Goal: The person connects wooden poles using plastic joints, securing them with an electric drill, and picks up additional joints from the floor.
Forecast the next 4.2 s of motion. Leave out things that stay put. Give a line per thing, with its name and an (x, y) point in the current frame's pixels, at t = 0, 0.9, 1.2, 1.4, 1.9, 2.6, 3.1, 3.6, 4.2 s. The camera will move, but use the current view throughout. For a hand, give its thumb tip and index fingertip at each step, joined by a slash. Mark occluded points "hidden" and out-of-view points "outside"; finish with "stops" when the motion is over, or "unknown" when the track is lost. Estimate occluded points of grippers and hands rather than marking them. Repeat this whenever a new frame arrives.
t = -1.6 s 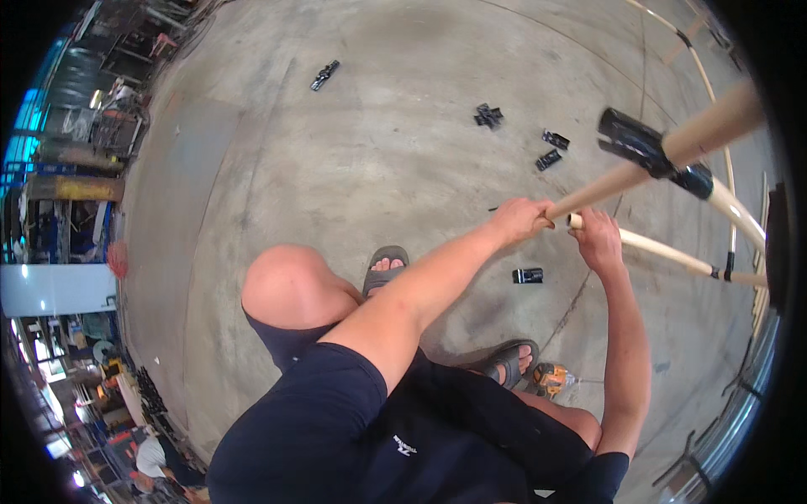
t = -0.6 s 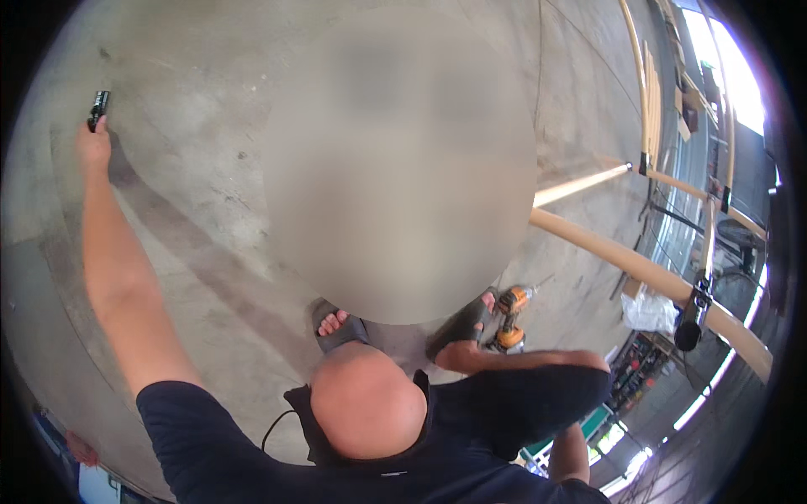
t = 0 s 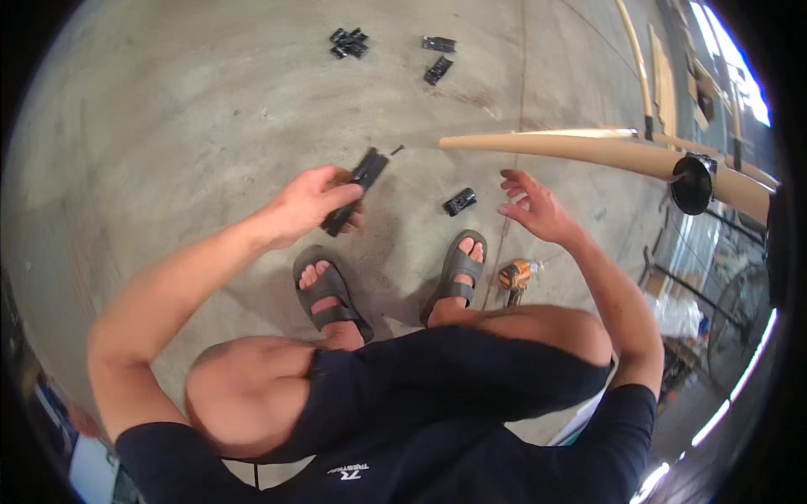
black T-shaped pipe joint: (357, 189) (435, 150) (453, 141) (453, 141) (454, 142) (460, 139) (456, 146) (465, 150) (469, 150)
long beige pole with a black joint attached: (605, 152) (614, 165) (634, 169) (642, 172) (641, 166) (621, 170) (615, 153) (546, 101) (384, 45)
left hand: (357, 184)/(359, 184) (446, 150)/(428, 142) (464, 140)/(438, 131) (464, 141)/(432, 131) (459, 148)/(430, 128) (472, 149)/(445, 129) (430, 138)/(448, 128) (432, 126)/(439, 133) (433, 132)/(425, 131)
right hand: (507, 201)/(509, 185) (542, 106)/(547, 133) (573, 103)/(573, 132) (566, 103)/(569, 132) (541, 106)/(543, 130) (540, 109)/(540, 133) (498, 123)/(500, 134) (485, 150)/(478, 154) (462, 132)/(450, 128)

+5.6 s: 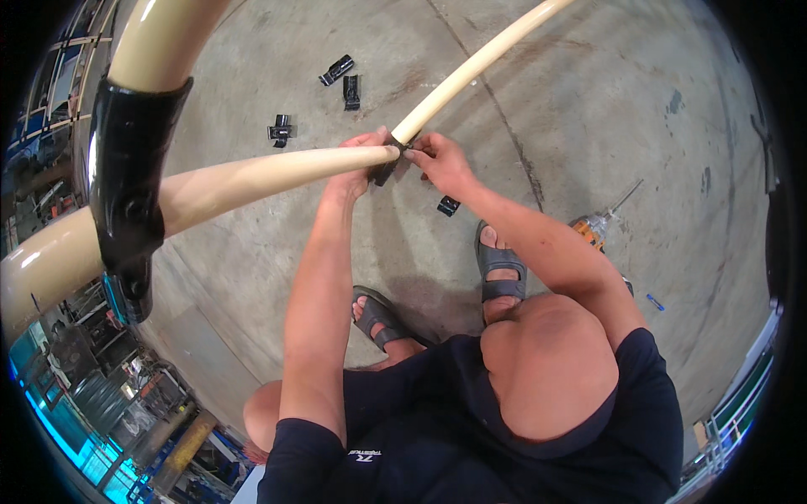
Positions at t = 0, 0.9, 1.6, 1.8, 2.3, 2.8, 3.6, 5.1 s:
black T-shaped pipe joint: (391, 159) (394, 159) (396, 157) (401, 155) (394, 154) (391, 142) (404, 144) (400, 142)
long beige pole with a black joint attached: (221, 188) (210, 188) (210, 185) (218, 172) (212, 191) (214, 186) (231, 220) (231, 192)
beige crossbar pole: (473, 67) (469, 71) (475, 65) (475, 65) (473, 67) (480, 57) (484, 70) (444, 91)
left hand: (387, 135)/(393, 137) (380, 128)/(395, 137) (383, 127)/(396, 136) (391, 131)/(398, 134) (369, 133)/(382, 133) (402, 165)/(391, 134) (408, 157)/(394, 138) (401, 162)/(389, 138)
right hand: (409, 147)/(413, 154) (409, 150)/(418, 151) (420, 161)/(428, 152) (430, 148)/(436, 135) (409, 149)/(405, 134) (413, 129)/(402, 132) (520, 17)/(506, 24) (412, 154)/(414, 155)

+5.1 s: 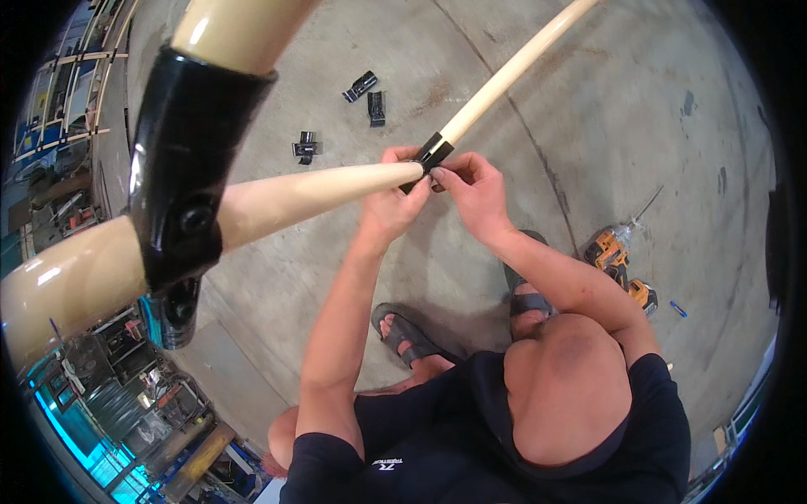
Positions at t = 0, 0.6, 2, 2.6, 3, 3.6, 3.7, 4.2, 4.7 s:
long beige pole with a black joint attached: (258, 208) (247, 241) (273, 201) (284, 199) (271, 205) (251, 223) (249, 225) (246, 228) (237, 234)
left hand: (430, 177)/(417, 153) (425, 182)/(414, 156) (397, 149)/(410, 152) (400, 147)/(411, 151) (385, 149)/(407, 151) (415, 191)/(409, 154) (413, 191)/(408, 154) (415, 190)/(409, 153) (424, 182)/(413, 152)
right hand: (441, 170)/(442, 170) (438, 167)/(440, 167) (429, 175)/(433, 169) (430, 177)/(434, 172) (432, 178)/(435, 174) (435, 173)/(439, 174) (435, 175)/(441, 173) (436, 170)/(439, 174) (558, 44)/(532, 47)

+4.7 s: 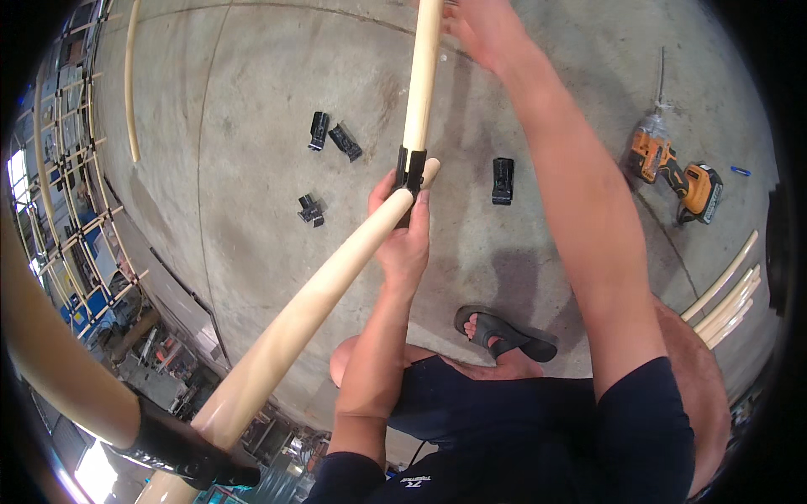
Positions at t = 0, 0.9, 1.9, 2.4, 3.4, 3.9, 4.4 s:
long beige pole with a black joint attached: (284, 338) (292, 339) (309, 347) (277, 302) (255, 315) (238, 310) (236, 312)
beige crossbar pole: (424, 63) (430, 45) (428, 55) stops
orange cordless drill: (672, 173) (672, 173) (672, 173) (675, 167) (617, 221) (569, 248) (559, 255)
left hand: (426, 193)/(398, 171) (428, 181)/(401, 172) (429, 184)/(405, 173) (391, 183)/(403, 164) (335, 188)/(399, 171) stops
right hand: outside outside (509, 125)/(513, 121) (667, 164)/(670, 134) (611, 215)/(600, 206) (565, 241)/(551, 230) (555, 252)/(543, 235)

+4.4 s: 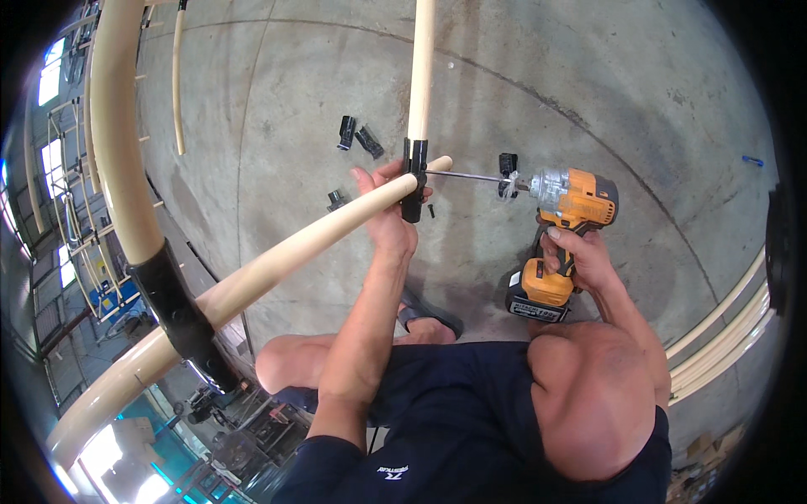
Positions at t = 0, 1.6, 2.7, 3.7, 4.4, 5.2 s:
long beige pole with a black joint attached: (258, 275) (255, 268) (251, 267) (264, 259) stops
orange cordless drill: (559, 239) (558, 246) (558, 249) (548, 247) (580, 220) (554, 245)
left hand: (351, 173)/(406, 161) (348, 171)/(407, 158) (357, 166)/(405, 157) (414, 67)/(447, 80) (413, 63)/(441, 74) (421, 66)/(447, 80)
right hand: (552, 235)/(544, 222) (549, 229)/(538, 224) (545, 236)/(539, 228) (558, 227)/(542, 221) (570, 203)/(566, 197) (575, 217)/(561, 227)

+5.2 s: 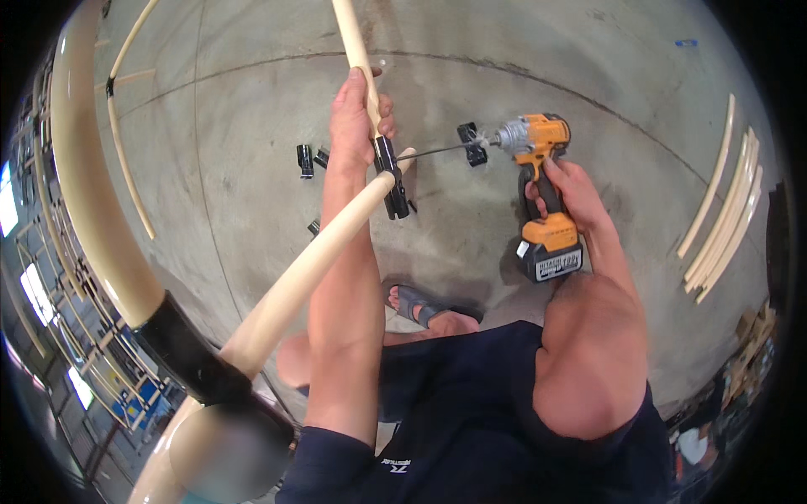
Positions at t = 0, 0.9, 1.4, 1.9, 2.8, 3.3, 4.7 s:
beige crossbar pole: (356, 53) (351, 40) (361, 6) (343, 10) (346, 25) (344, 33) (363, 71)
orange cordless drill: (543, 189) (598, 188) (596, 184) (596, 192) (599, 188) (601, 191) (540, 264)
left hand: (358, 69)/(386, 76) (348, 67)/(376, 74) (368, 50)/(394, 65) (346, 23)/(363, 40) (351, 32)/(368, 51) (348, 53)/(364, 69) (370, 71)/(383, 89)
right hand: (550, 159)/(540, 174) (616, 172)/(603, 185) (613, 174)/(608, 181) (612, 182)/(603, 181) (619, 174)/(607, 176) (621, 178)/(610, 175) (532, 266)/(527, 256)

